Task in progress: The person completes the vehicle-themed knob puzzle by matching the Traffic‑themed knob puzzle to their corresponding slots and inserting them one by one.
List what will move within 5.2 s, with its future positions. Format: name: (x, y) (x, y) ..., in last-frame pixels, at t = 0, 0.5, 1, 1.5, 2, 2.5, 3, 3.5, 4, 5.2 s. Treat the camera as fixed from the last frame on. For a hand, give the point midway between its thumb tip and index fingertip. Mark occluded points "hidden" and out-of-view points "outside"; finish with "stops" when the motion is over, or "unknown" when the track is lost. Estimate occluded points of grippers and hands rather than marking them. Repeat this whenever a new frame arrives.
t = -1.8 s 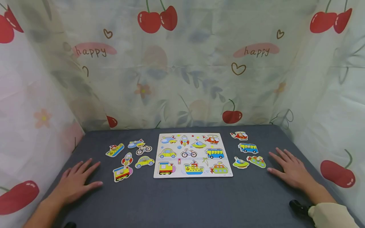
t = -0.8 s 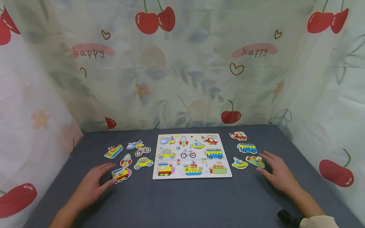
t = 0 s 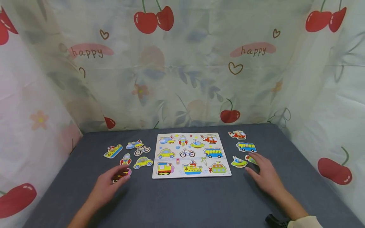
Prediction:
yellow and blue UFO puzzle piece: (239, 163) (239, 163) (239, 163) (239, 163) (239, 163) (239, 162) (238, 160) (235, 153) (231, 148) (219, 142)
left hand: (132, 169) (141, 171) (148, 170) (153, 169) (155, 169) (155, 171) stops
right hand: (245, 160) (238, 157) (237, 155) (236, 158) (237, 159) (237, 158) (236, 157) (234, 150) (230, 144) (220, 138)

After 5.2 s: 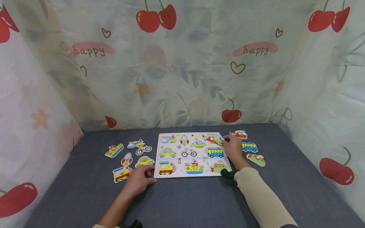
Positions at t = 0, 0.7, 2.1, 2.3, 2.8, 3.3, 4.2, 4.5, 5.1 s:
yellow and blue UFO puzzle piece: (221, 141) (215, 139) (202, 142) (201, 141) (199, 143) stops
right hand: (221, 137) (216, 135) (202, 139) (201, 139) (200, 140) (199, 140) (199, 141) (199, 143) (204, 149)

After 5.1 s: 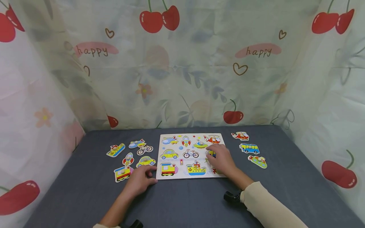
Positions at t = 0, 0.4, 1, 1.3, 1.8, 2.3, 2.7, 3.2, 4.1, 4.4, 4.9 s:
green submarine puzzle piece: (258, 161) (258, 161) (258, 161) (258, 161) (258, 161) (258, 161) (257, 160) (258, 161) (249, 161) (241, 162) (230, 165)
right hand: (205, 150) (213, 152) (227, 155) (233, 156) (242, 156) (248, 157) (250, 156) (255, 157) (247, 158) (240, 158) (229, 161)

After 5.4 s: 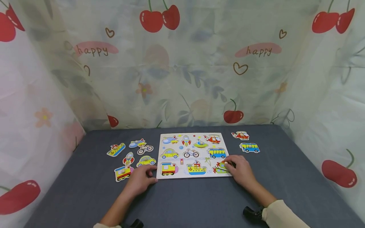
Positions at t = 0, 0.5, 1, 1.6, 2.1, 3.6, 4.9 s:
right hand: (223, 161) (221, 162) (219, 164) (219, 164) (220, 162) (234, 143) (238, 138)

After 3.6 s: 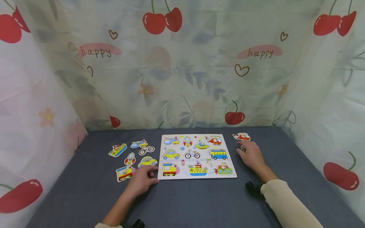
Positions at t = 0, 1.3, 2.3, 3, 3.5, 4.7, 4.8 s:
red helicopter puzzle piece: (242, 137) (242, 137) (239, 141) (237, 142) (236, 141) (219, 139) (218, 139)
right hand: (236, 145) (239, 140) (237, 140) (237, 141) (236, 139) (219, 139) (218, 139)

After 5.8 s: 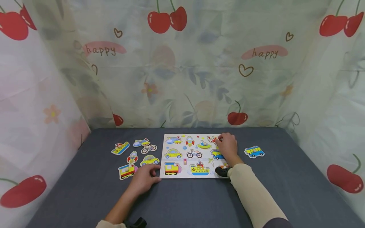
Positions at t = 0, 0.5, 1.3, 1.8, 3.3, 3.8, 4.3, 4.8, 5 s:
right hand: (216, 139) (215, 139) (215, 139) (220, 143) (246, 148) (250, 149) stops

